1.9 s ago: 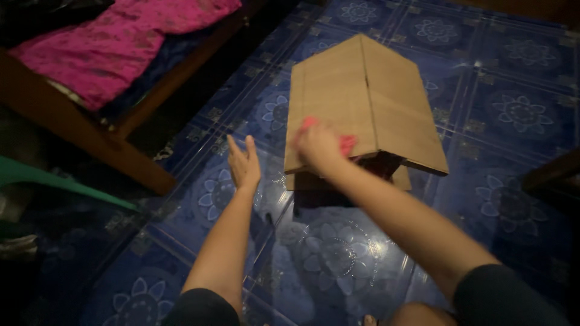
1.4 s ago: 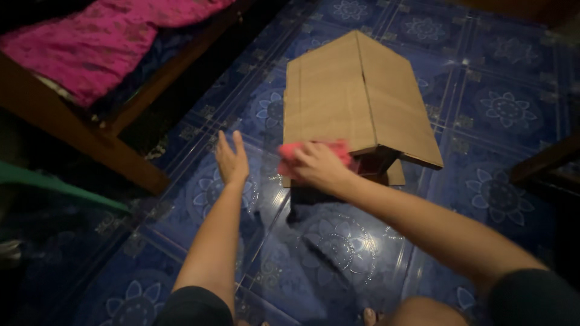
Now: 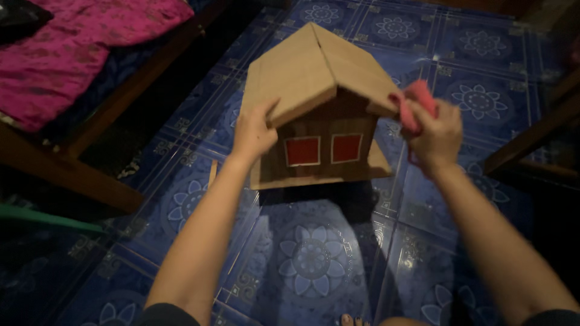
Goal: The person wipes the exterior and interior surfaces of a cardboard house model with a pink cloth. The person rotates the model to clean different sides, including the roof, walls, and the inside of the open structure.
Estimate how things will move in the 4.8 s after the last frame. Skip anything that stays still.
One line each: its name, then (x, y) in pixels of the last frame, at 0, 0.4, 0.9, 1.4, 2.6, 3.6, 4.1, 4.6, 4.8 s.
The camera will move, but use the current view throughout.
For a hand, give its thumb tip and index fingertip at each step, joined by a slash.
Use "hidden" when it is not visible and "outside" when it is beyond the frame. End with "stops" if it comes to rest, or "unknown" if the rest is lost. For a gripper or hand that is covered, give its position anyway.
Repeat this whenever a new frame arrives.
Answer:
cardboard house model: (317, 113) (327, 103) (323, 76) (332, 64) (346, 50) (344, 43) (335, 46) stops
pink cloth: (415, 107) (445, 45) (431, 20) outside outside (296, 15) (305, 6) (420, 30) (405, 23)
left hand: (268, 129)/(277, 98) (265, 69)/(273, 45) (261, 42)/(270, 17) (268, 13)/outside outside outside outside outside outside
right hand: (407, 129)/(409, 106) (431, 69)/(441, 48) (426, 44)/(430, 20) (432, 19)/outside outside (283, 41)/(288, 28) (307, 28)/(297, 18) (416, 35)/(415, 15) (398, 20)/outside

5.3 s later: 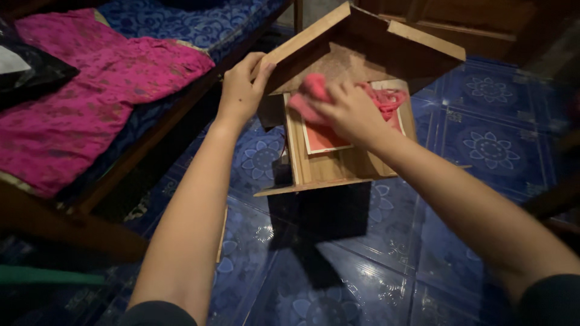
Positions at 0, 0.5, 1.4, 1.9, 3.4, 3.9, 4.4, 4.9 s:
pink cloth: (331, 100) (320, 154) (327, 136) (343, 59) (443, 118) (298, 106) (429, 126) (299, 195)
left hand: (272, 63)/(266, 56) (272, 62)/(266, 57) (274, 68)/(265, 61) (274, 68)/(267, 62) (272, 66)/(266, 60) (266, 73)/(259, 64) (266, 74)/(259, 65) (265, 81)/(259, 71)
right hand: (327, 114)/(310, 100) (336, 171)/(308, 168) (337, 157)/(320, 148) (334, 83)/(339, 44) (432, 97)/(432, 66) (292, 129)/(291, 103) (425, 107)/(429, 80) (300, 208)/(288, 193)

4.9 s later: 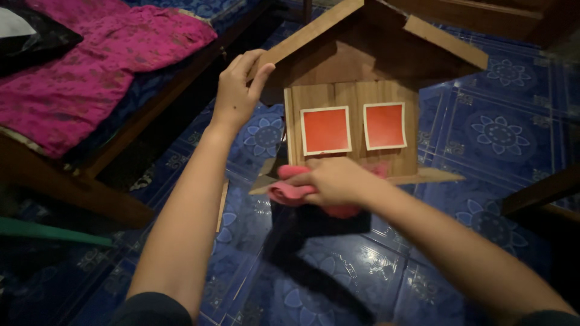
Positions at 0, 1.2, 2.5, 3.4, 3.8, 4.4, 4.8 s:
cardboard house model: (353, 98) (348, 107) (314, 108) (314, 122) (308, 115) (309, 112) (313, 112)
pink cloth: (304, 186) (443, 188) (326, 210) (367, 212) (321, 140) (334, 141) (322, 161)
left hand: (271, 65)/(264, 54) (264, 68)/(257, 58) (252, 136)/(245, 121) (249, 141)/(243, 124) (250, 138)/(241, 119) (252, 137)/(242, 118) (255, 138)/(247, 119)
right hand: (304, 199)/(292, 183) (445, 210)/(435, 184) (326, 219)/(321, 197) (357, 212)/(353, 195) (319, 155)/(322, 122) (329, 163)/(341, 122) (331, 170)/(317, 161)

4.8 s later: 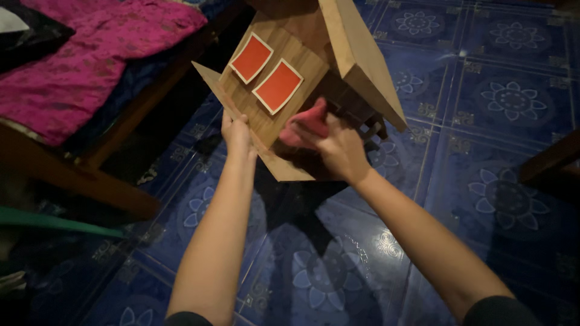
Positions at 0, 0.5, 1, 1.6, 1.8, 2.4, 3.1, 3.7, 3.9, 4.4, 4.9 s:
cardboard house model: (301, 86) (303, 87) (300, 88) (299, 89) (299, 88) (303, 99) (305, 102) (298, 98) stops
pink cloth: (306, 129) (335, 112) (343, 126) (327, 131) (286, 129) (364, 181) (335, 177) (375, 179) (308, 171) (366, 149) (364, 118)
left hand: (246, 117)/(236, 98) (248, 116)/(237, 95) (243, 115)/(234, 95) (242, 114)/(233, 96) (242, 114)/(233, 95) (236, 119)/(230, 101) (237, 117)/(231, 99) (235, 121)/(228, 104) stops
right hand: (317, 139)/(300, 128) (340, 125)/(336, 97) (344, 146)/(345, 122) (323, 144)/(344, 118) (285, 150)/(287, 118) (354, 177)/(352, 173) (337, 181)/(328, 172) (361, 166)/(362, 164) (313, 182)/(297, 166) (370, 170)/(366, 150) (364, 132)/(361, 124)

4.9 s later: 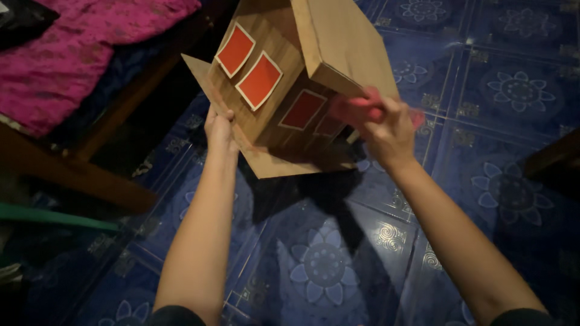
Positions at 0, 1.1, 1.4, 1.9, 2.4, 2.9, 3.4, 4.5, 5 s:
cardboard house model: (295, 86) (299, 87) (301, 92) (299, 96) (296, 104) (317, 112) (326, 119) (302, 117) (291, 113)
pink cloth: (364, 109) (327, 159) (297, 175) (385, 176) (380, 160) (420, 174) (423, 182) (372, 170) (347, 160)
left hand: (231, 114)/(223, 95) (232, 111)/(226, 93) (233, 112)/(228, 92) (229, 116)/(225, 98) (220, 127)/(219, 112) (246, 133)/(256, 131) (264, 149)/(269, 149) (214, 138)/(233, 122) (305, 100)/(306, 117)
right hand: (364, 124)/(362, 115) (329, 167)/(330, 144) (299, 173)/(291, 159) (404, 148)/(394, 141) (397, 115)/(390, 104) (439, 126)/(432, 106) (442, 138)/(429, 125) (392, 118)/(381, 116) (366, 109)/(356, 111)

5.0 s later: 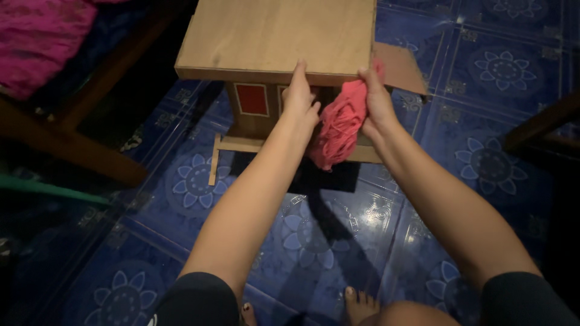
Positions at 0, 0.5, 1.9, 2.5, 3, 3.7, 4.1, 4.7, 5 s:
cardboard house model: (288, 71) (280, 76) (264, 78) stops
pink cloth: (341, 122) (358, 167) (315, 145) (398, 63) (342, 136) (315, 131) (336, 140) (375, 90) (317, 93)
left hand: (302, 59)/(301, 80) (280, 76)/(289, 87) (317, 62)/(309, 48) (310, 64)/(305, 51) (307, 65)/(302, 51) (305, 65)/(301, 51) (307, 65)/(301, 52) (306, 64)/(302, 52) (302, 62)/(303, 51)
right hand: (363, 69)/(352, 72) (343, 121)/(334, 113) (316, 161)/(301, 145) (391, 40)/(394, 32) (351, 144)/(337, 139) (312, 152)/(294, 131) (305, 128)/(294, 120) (397, 61)/(397, 47) (322, 95)/(327, 62)

